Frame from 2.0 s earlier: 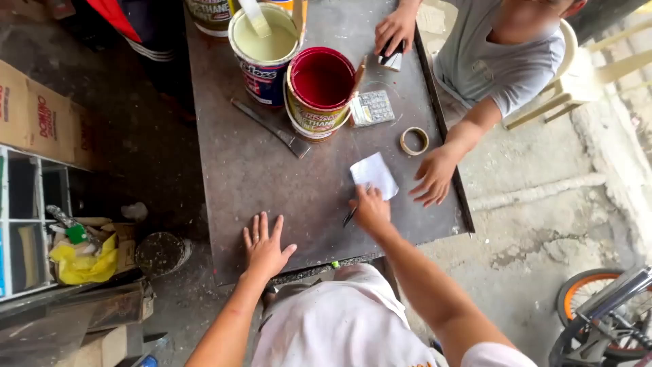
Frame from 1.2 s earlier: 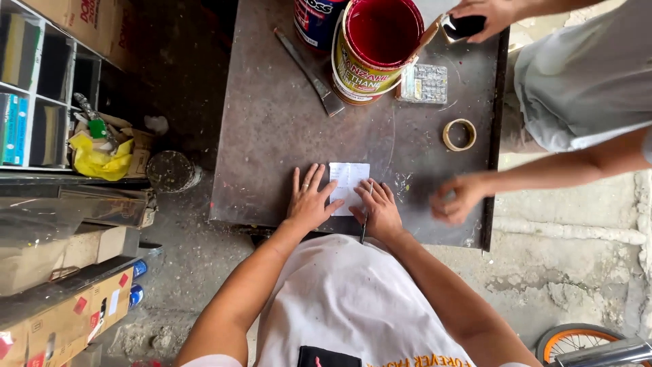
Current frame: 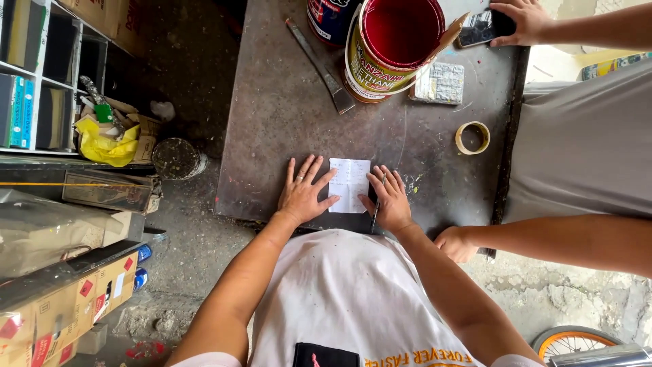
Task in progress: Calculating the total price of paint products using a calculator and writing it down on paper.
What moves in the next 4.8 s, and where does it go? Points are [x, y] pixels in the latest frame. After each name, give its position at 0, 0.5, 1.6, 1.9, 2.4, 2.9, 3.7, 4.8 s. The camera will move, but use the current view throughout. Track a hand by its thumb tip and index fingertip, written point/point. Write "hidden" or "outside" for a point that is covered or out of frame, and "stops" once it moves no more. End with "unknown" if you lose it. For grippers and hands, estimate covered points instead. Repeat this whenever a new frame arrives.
paint-stained grey calculator: [438, 83] [438, 83] [438, 83] [438, 83] [440, 77] [426, 83] [386, 154] [393, 161]
black pen: [375, 214] [369, 211] [362, 215] [368, 212] [425, 119] [420, 102] [370, 181] [411, 168]
left hand: [339, 198]/[336, 170] [336, 186]/[333, 160] [344, 189]/[352, 173] [343, 190]/[348, 170] [337, 189]/[342, 170] [336, 188]/[342, 168] [334, 188]/[338, 167] [332, 187]/[333, 165]
right hand: [359, 196]/[368, 175] [350, 194]/[358, 178] [348, 196]/[356, 184] [352, 193]/[362, 183] [413, 113]/[431, 77] [414, 105]/[432, 71] [368, 165]/[391, 140] [400, 162]/[424, 148]

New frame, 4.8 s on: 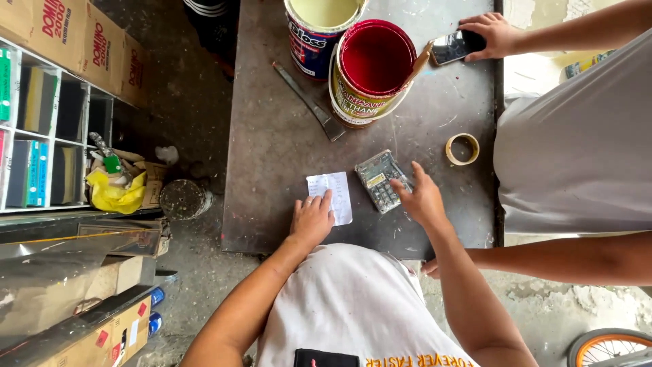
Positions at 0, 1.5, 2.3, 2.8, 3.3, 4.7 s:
paint-stained grey calculator: [384, 181] [376, 185] [369, 175] stops
black pen: [404, 186] [385, 209] [389, 201] [379, 203] [391, 205] [377, 210]
right hand: [393, 181]/[414, 165] [377, 218]/[397, 182] [388, 200]/[386, 183] [379, 205]/[373, 190] [393, 206]/[386, 188] [375, 208]/[372, 199]

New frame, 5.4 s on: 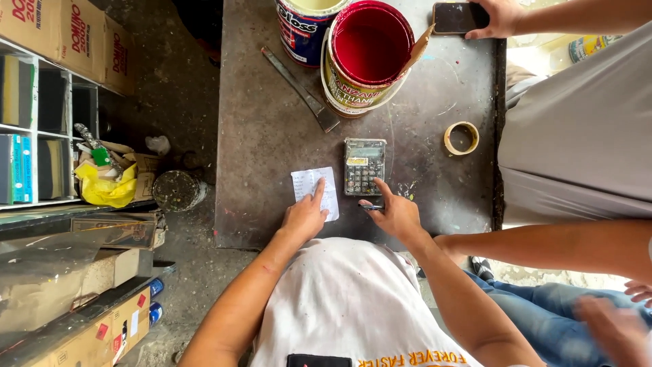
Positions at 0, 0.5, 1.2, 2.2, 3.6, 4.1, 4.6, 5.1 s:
black pen: [372, 207] [365, 212] [371, 206] [365, 209] [356, 213] [365, 202] [366, 210] [358, 218]
right hand: [363, 205]/[376, 183] [359, 207]/[366, 186] [360, 210]/[373, 185] [353, 214]/[366, 183] [345, 219]/[357, 184] [353, 206]/[371, 176] [356, 214]/[371, 186] [347, 221]/[358, 189]

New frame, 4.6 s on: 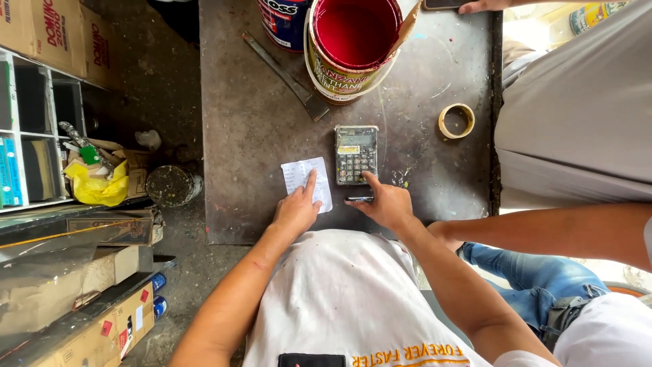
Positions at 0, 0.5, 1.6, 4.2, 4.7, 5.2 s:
black pen: [360, 200] [351, 209] [366, 178] [384, 195] [387, 194] [393, 186]
right hand: [350, 205]/[364, 175] [341, 212]/[350, 179] [358, 187]/[376, 152] [380, 187]/[396, 197] [383, 187]/[397, 198] [390, 186]/[393, 190]

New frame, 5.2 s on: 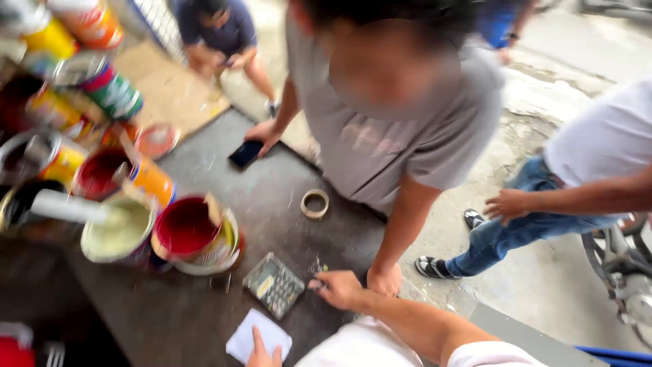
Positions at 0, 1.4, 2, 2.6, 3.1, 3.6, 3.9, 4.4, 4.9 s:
black pen: [318, 284] [288, 310] [287, 331] [304, 328] [308, 337] [308, 334] [301, 336] [241, 315] [204, 324]
left hand: [278, 346]/[252, 326] [269, 355]/[247, 337] stops
right hand: [315, 287]/[322, 287] [278, 321]/[278, 283] [280, 348]/[270, 306] [300, 338]/[290, 303] [300, 339]/[302, 318] [300, 336]/[303, 317] [303, 339]/[300, 321] [232, 331]/[228, 302] [192, 341]/[200, 316]

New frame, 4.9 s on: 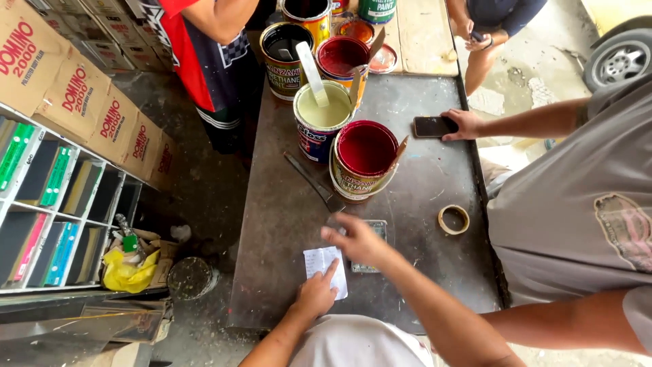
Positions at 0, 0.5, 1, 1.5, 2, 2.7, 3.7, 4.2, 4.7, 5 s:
black pen: [335, 229] [355, 272] [352, 282] stops
right hand: [325, 234]/[332, 219] [349, 276]/[364, 271] [352, 284]/[367, 291] [349, 285]/[367, 293] [346, 295]/[368, 309] [347, 288]/[367, 309] stops

